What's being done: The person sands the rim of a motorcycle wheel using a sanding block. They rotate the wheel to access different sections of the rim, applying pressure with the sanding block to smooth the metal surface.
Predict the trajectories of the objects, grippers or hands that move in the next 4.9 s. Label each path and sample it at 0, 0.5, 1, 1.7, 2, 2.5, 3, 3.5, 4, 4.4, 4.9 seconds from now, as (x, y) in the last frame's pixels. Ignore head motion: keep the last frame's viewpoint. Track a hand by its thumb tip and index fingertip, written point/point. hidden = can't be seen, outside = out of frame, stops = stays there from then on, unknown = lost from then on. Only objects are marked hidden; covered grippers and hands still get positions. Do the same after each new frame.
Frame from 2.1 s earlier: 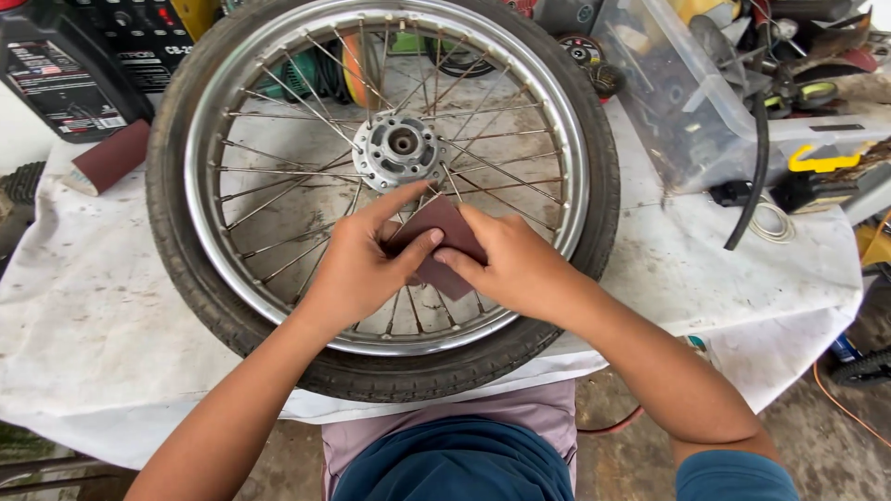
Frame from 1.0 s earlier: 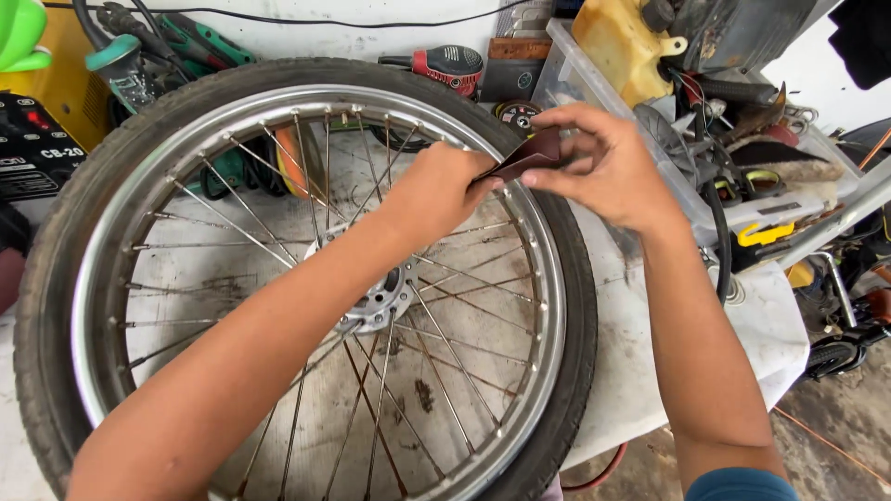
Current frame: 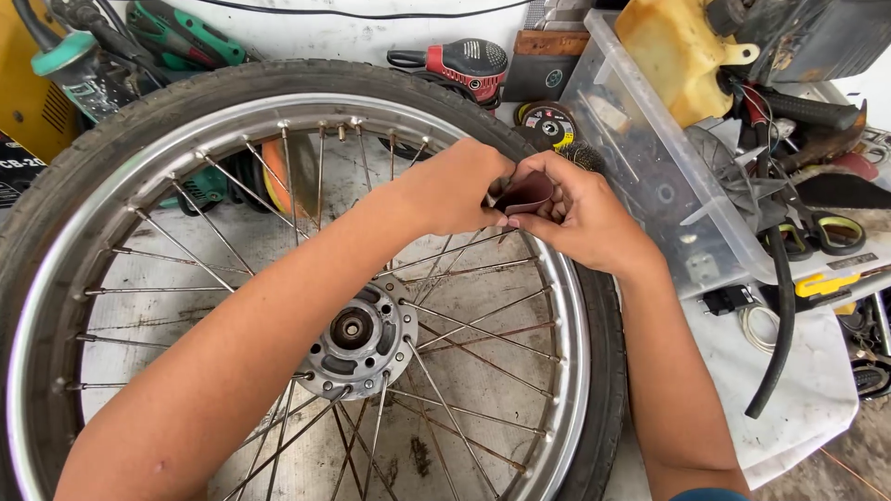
folded maroon sandpaper: (525, 195) (515, 215) (508, 222) (502, 231) (489, 238) (486, 237) (485, 237) (487, 239) (490, 243) stops
left hand: (506, 218)/(502, 197) (477, 218)/(484, 156) unknown
right hand: (511, 221)/(507, 176) (510, 230)/(499, 199) (509, 233)/(499, 215) (531, 222)/(507, 229) (529, 225)/(501, 227) (521, 222)/(506, 222) (531, 229)/(509, 233) (532, 230)/(511, 228) (534, 224)/(515, 226) (536, 233)/(517, 235) (534, 232)/(513, 230)

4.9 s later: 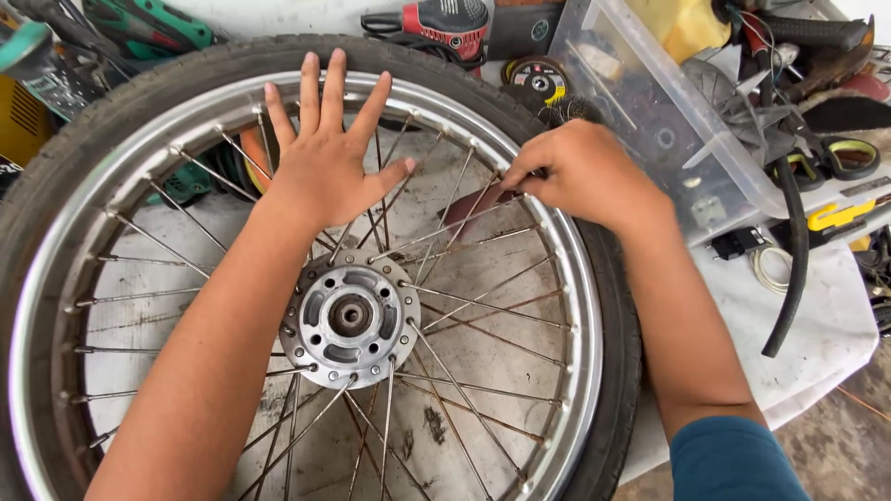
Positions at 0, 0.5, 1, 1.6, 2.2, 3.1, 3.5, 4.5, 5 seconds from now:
folded maroon sandpaper: (476, 203) (481, 204) (480, 209) (608, 54) (563, 108) (547, 177) (506, 187) (508, 192) (500, 194)
left hand: (414, 156)/(386, 69) (414, 158)/(387, 72) (418, 158)/(406, 85) (560, 37)/(519, 71) (538, 112)/(547, 59) (426, 201)/(434, 131) (353, 214)/(347, 170) (353, 213)/(349, 180) (354, 212)/(349, 181)
right hand: (527, 182)/(505, 183) (528, 179)/(504, 183) (533, 191)/(510, 198) (612, 126)/(695, 51) (579, 116)/(598, 61) (561, 196)/(560, 181) (526, 191)/(511, 187) (519, 182)/(513, 194) (508, 185)/(501, 196)

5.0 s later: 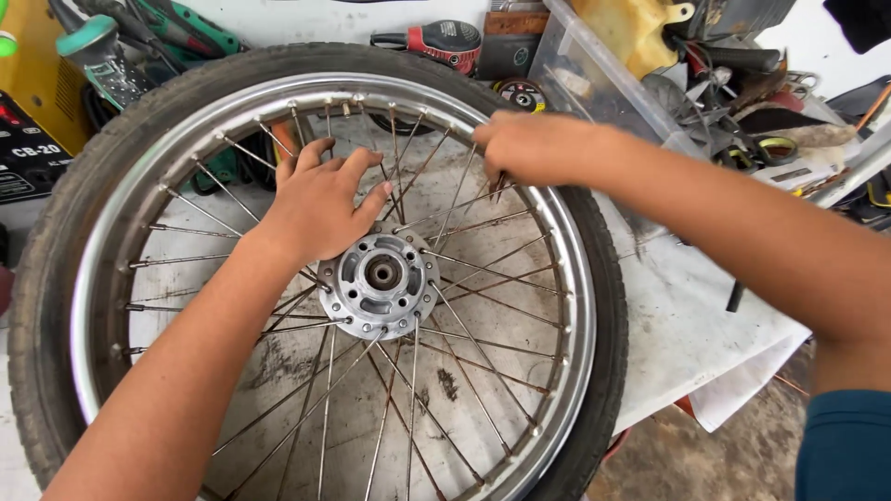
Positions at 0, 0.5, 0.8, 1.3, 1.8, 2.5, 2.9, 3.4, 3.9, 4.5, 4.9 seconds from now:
folded maroon sandpaper: (500, 181) (500, 177) (498, 177) (494, 183) (504, 174) (522, 164) (512, 168) (505, 175) (507, 173) (526, 111) (487, 164)
right hand: (507, 173)/(501, 183) (505, 171)/(495, 174) (507, 170)/(496, 168) (504, 177)/(502, 175) (510, 179)/(507, 167) (525, 173)/(517, 163) (530, 160)/(522, 160) (514, 175)/(512, 164) (515, 177)/(508, 172) (531, 131)/(512, 115) (498, 153)/(497, 156)

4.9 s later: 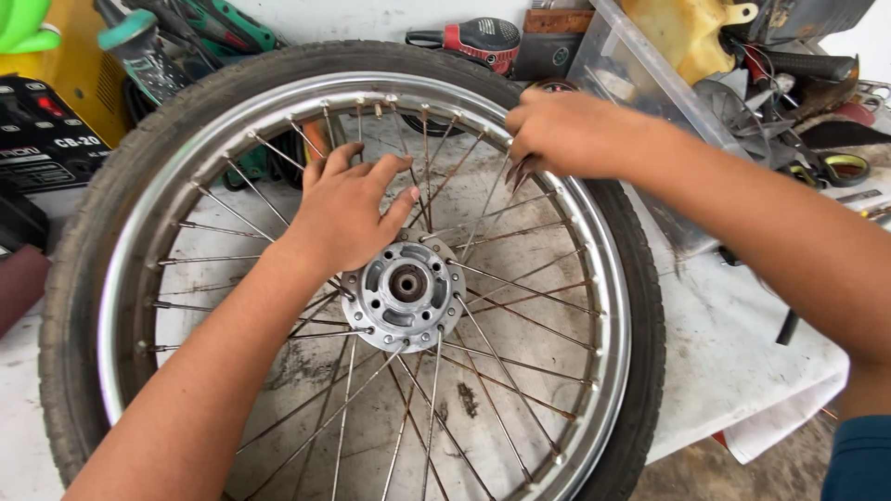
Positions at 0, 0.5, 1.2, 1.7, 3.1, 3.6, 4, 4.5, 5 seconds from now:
folded maroon sandpaper: (521, 171) (516, 163) (526, 161) (517, 172) (529, 157) (513, 173) (515, 170) (516, 166) (501, 128)
left hand: (413, 191)/(405, 164) (411, 188)/(404, 162) (412, 191)/(404, 164) (410, 189)/(404, 163) (411, 189)/(406, 162) (411, 191)/(405, 165) (407, 191)/(406, 167) (408, 190)/(405, 165) (504, 156)/(483, 104)
right hand: (533, 160)/(532, 164) (534, 157)/(514, 163) (530, 166)/(515, 161) (530, 164)/(515, 158) (545, 133)/(523, 142) (538, 163)/(517, 168) (527, 170)/(526, 173) (546, 160)/(535, 156) (521, 143)/(501, 121)

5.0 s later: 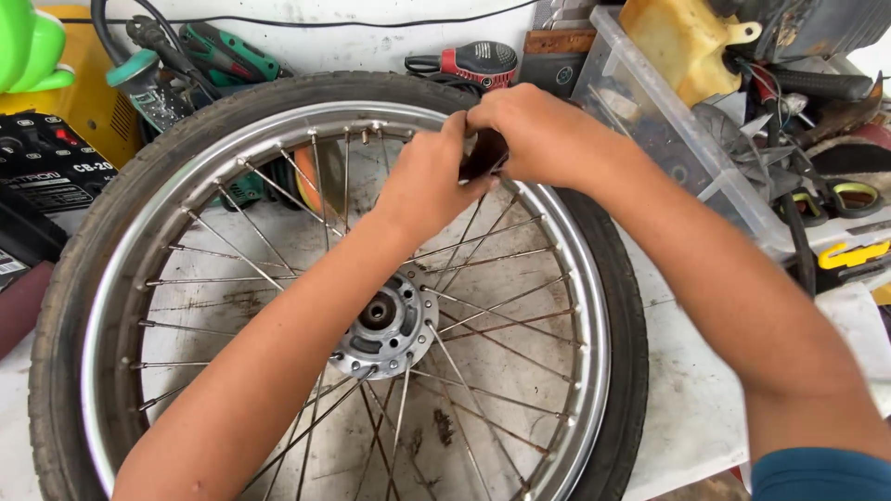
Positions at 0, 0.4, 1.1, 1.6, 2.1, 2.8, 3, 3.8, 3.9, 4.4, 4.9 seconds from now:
folded maroon sandpaper: (483, 154) (487, 161) (481, 157) (482, 162) (484, 168) (475, 147) (475, 162) (484, 162) (477, 153) (478, 164) (445, 141)
left hand: (487, 182)/(464, 131) (481, 182)/(478, 140) (481, 166)/(472, 147) (482, 167)/(472, 151) (486, 172)/(473, 159) (478, 158)/(463, 152) (473, 178)/(463, 168) (484, 169)/(463, 158) (484, 161)/(459, 151) (477, 174)/(462, 163) (441, 137)/(418, 124)
right hand: (504, 169)/(482, 147) (546, 106)/(546, 86) (544, 113)/(523, 116) (544, 117)/(527, 119) (543, 117)/(527, 118) (544, 118)/(527, 119) (544, 111)/(530, 114) (542, 119)/(525, 120) (543, 118)/(526, 119) (544, 116)/(526, 118) (550, 116)/(530, 123)

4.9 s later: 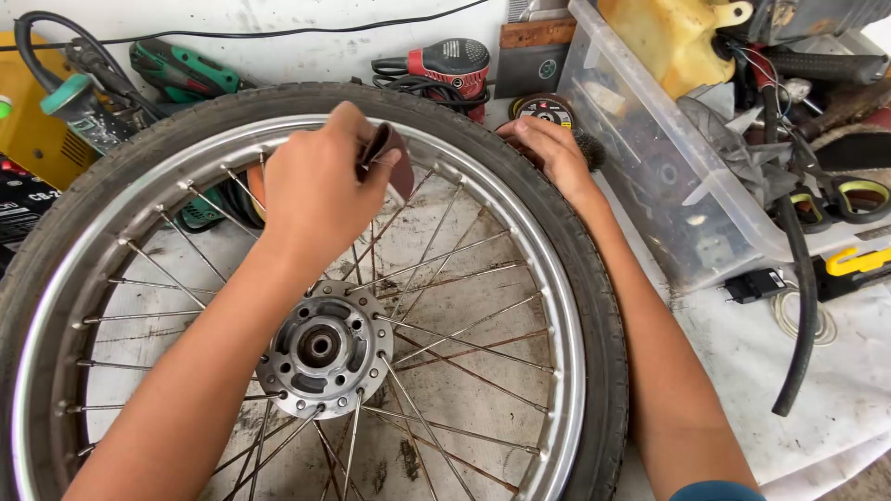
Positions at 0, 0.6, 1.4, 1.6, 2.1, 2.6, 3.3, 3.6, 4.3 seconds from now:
folded maroon sandpaper: (391, 159) (424, 137) (414, 173) (418, 170) (419, 175) (420, 173) (416, 166) (424, 171) (412, 165)
left hand: (386, 155)/(359, 142) (407, 165)/(400, 141) (413, 173)/(410, 154) (410, 177)/(407, 159) (415, 173)/(410, 158) (414, 177)/(412, 159) (416, 156)/(409, 152) (418, 175)/(417, 162) (421, 158)/(410, 142)

